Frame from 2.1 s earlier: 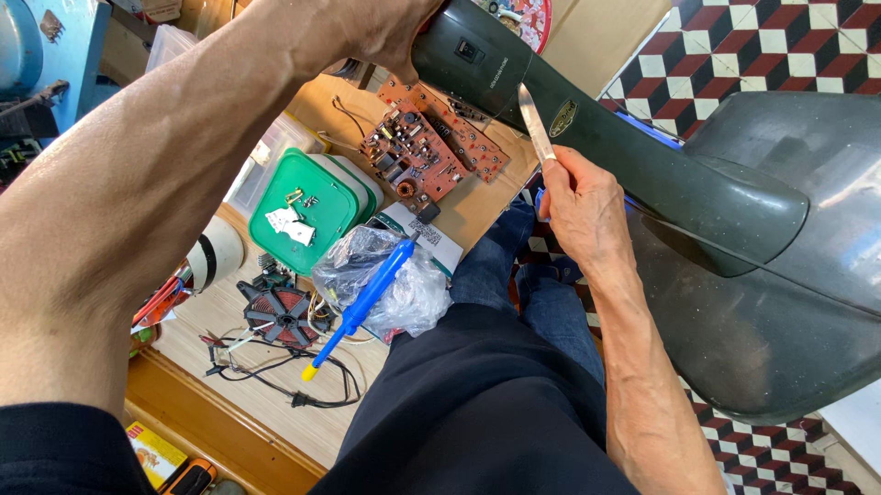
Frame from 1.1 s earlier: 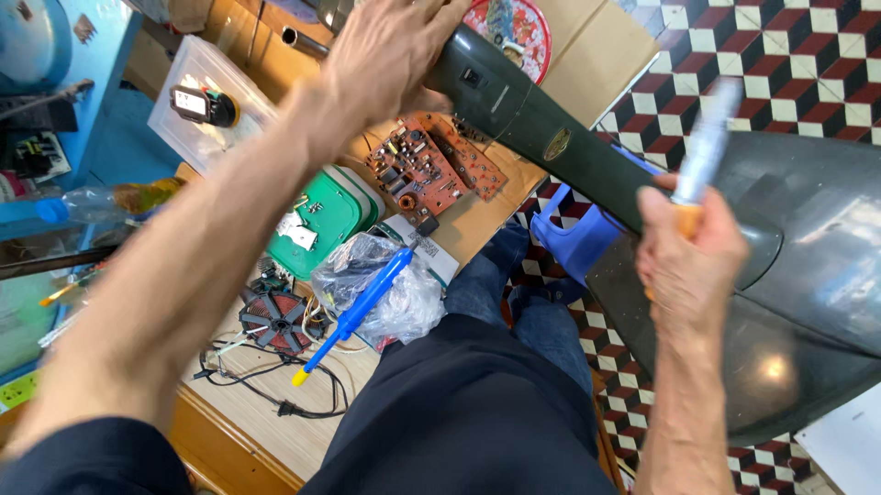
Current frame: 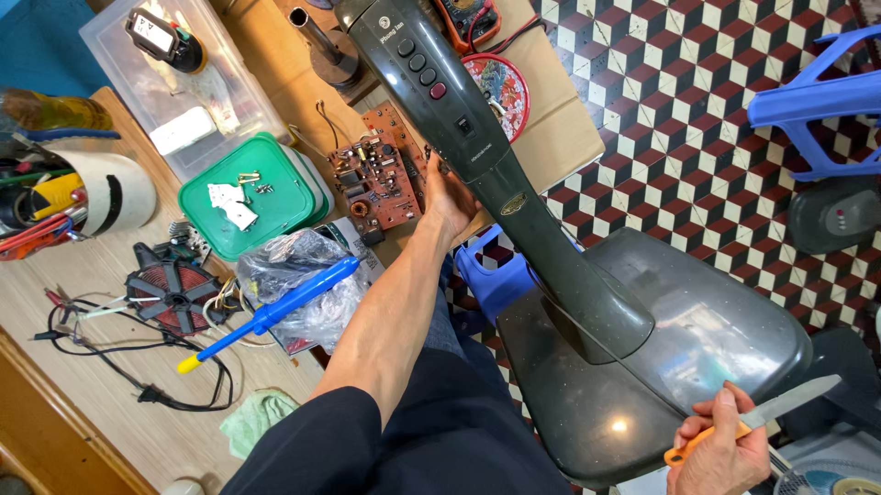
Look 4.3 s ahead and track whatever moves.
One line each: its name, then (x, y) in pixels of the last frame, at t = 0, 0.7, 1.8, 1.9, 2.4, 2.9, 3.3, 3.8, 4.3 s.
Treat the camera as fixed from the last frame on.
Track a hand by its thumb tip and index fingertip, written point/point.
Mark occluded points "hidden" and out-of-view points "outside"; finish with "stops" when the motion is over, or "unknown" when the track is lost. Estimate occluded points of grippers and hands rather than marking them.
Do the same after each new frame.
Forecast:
orange-handled knife: (752, 419) (736, 363) (747, 347) (749, 345) (757, 350) (764, 354) (771, 352) (754, 331) (748, 344)
dark green fan stand with base: (530, 230) (519, 192) (526, 177) (526, 177) (531, 180) (531, 170) stops
thin black power cord: (619, 362) (610, 322) (619, 307) (620, 307) (627, 311) (630, 313) (630, 293) (606, 287) (603, 318)
left hand: (435, 145)/(481, 148) (493, 157)/(467, 152) (504, 148)/(467, 139) (505, 147)/(465, 139) (509, 148)/(468, 138) (532, 183)/(484, 157) (559, 223)/(558, 208) (533, 216)/(543, 212) (469, 180)/(470, 161)
right hand: (727, 393)/(724, 386) (698, 348)/(693, 334) (708, 331)/(702, 320) (709, 331)/(703, 320) (715, 333)/(710, 322) (725, 337)/(719, 325) (728, 335)/(724, 324) (713, 316)/(709, 308) (709, 334)/(707, 325)

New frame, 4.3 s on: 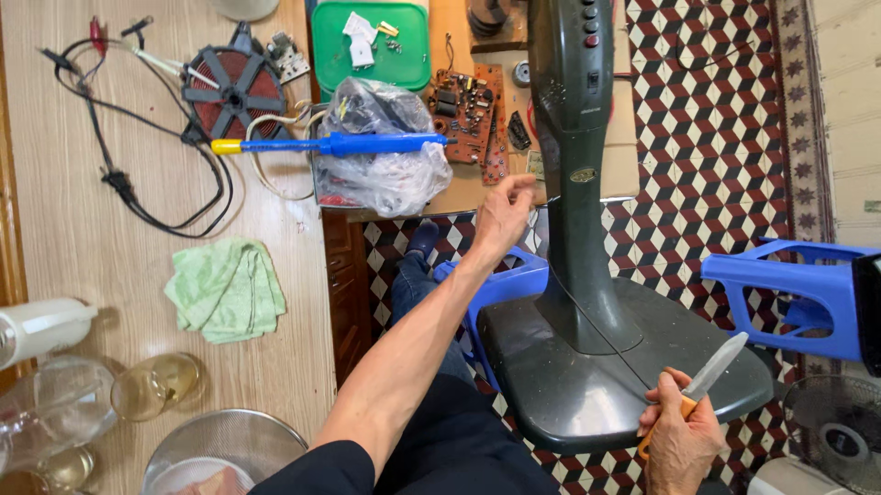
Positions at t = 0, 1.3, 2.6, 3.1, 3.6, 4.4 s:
orange-handled knife: (694, 393) outside (736, 325) (678, 244) (542, 253) (507, 202)
dark green fan stand with base: (577, 206) (577, 206) (577, 206) (577, 206) (541, 272) (518, 243)
thin black power cord: (600, 334) (555, 392) stops
left hand: (527, 190)/(530, 178) (700, 480)/(672, 437) (728, 338)/(717, 324) (678, 253)/(667, 241) (564, 233)/(548, 244) (513, 186)/(490, 200)
right hand: (668, 377)/(664, 373) outside/(718, 484) (773, 345)/(748, 304) (715, 254)/(671, 225) (566, 73)/(519, 49) (539, 50)/(475, 49)

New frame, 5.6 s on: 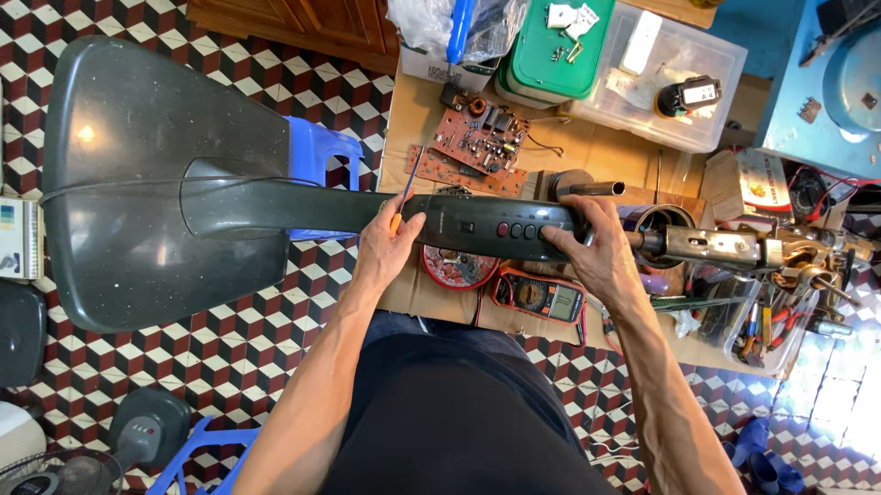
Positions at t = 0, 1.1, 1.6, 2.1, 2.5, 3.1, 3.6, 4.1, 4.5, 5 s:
orange-handled knife: (405, 197) (411, 201) (412, 197) (443, 306) (472, 256) (467, 267) stops
left hand: (421, 218)/(407, 193) (434, 220)/(411, 192) (433, 218)/(411, 191) (438, 310)/(439, 300) (463, 267)/(478, 244) (404, 299)/(405, 292) (523, 364)/(507, 384) (566, 379)/(557, 379) (593, 398)/(577, 392) (522, 400)/(511, 390)
right hand: (546, 233)/(563, 201) (527, 237)/(559, 200) (554, 214)/(565, 195) (609, 312)/(587, 301) (523, 385)/(522, 379) (541, 389)/(526, 398) (630, 393)/(618, 376) (684, 366)/(671, 347) (729, 287)/(717, 281) (722, 276)/(715, 268)

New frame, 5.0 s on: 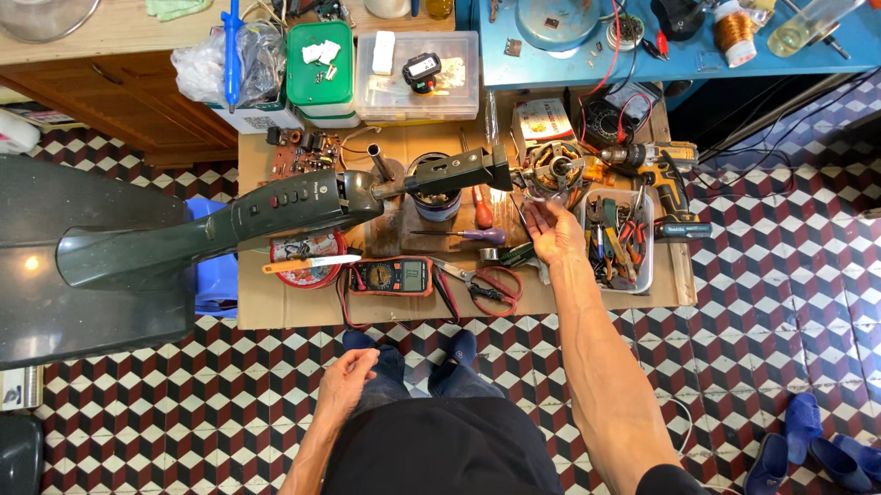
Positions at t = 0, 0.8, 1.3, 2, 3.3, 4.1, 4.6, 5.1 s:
left hand: (373, 353)/(376, 354) (374, 349)/(381, 350) (355, 333)/(361, 335) (456, 260)/(460, 265) (545, 132)/(535, 132) (541, 185)/(542, 171) (548, 204)/(545, 200) (527, 202)/(528, 198)
right hand: (548, 203)/(544, 199) (537, 111)/(534, 110) (514, 163)/(514, 167) (517, 143)/(531, 148) (544, 115)/(528, 102) (571, 183)/(561, 176) (574, 197)/(557, 203) (541, 190)/(535, 208)

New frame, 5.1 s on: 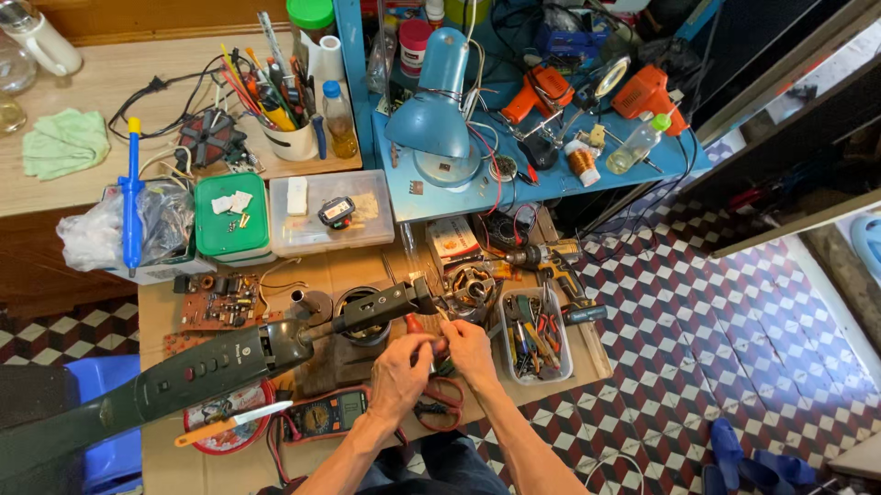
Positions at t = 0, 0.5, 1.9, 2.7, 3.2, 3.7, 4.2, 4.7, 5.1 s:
black analog multimeter with leads: (505, 226) (505, 226) (517, 254) (589, 303) (540, 284) (505, 185) (480, 182) (477, 107) (445, 217)
yellow and black cordless drill: (553, 264) (553, 264) (553, 264) (553, 264) (553, 264) (569, 260) (565, 270) (636, 314) (622, 283)
left hand: (429, 346)/(430, 339) (447, 316)/(446, 317) (479, 385)/(469, 386) (543, 298)/(532, 294) (546, 312)/(526, 287) (530, 200)/(493, 179) (497, 185)/(481, 181) (499, 122)/(508, 123) (475, 185)/(482, 181)
right hand: (444, 321)/(443, 336) (442, 339)/(442, 338) (530, 233)/(532, 237) (610, 288)/(582, 288) (596, 272)/(543, 251) (598, 259)/(602, 240) (585, 296)/(598, 285) (629, 354)/(648, 360) (610, 317)/(626, 328)

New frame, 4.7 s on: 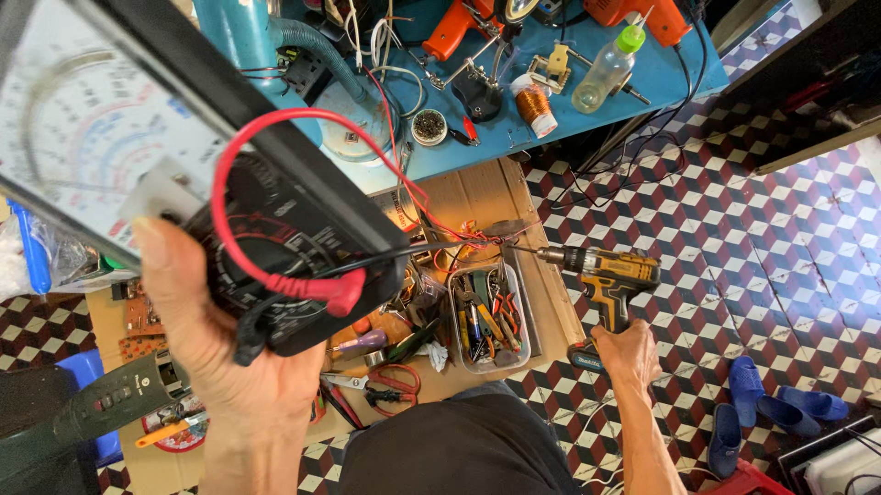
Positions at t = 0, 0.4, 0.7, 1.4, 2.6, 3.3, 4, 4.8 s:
black analog multimeter with leads: (186, 172) (192, 338) (290, 383) (272, 307) (226, 260) (296, 270) (328, 326) (201, 340)
yellow and black cordless drill: (613, 279) (604, 237) (522, 179) (486, 188) stops
left hand: (138, 253)/(242, 189) (179, 321)/(256, 261) (214, 332)/(274, 285) (252, 340)/(292, 306) (208, 304)/(256, 261) (273, 295)/(315, 262) (308, 341)/(332, 303) (229, 376)/(193, 348)
right hand: (596, 330)/(622, 332) (585, 281)/(606, 288) (523, 215)/(545, 211) (500, 236)/(494, 225) (532, 252)/(531, 255) (592, 265)/(581, 274) (575, 334)/(577, 354) (445, 324)/(428, 310)

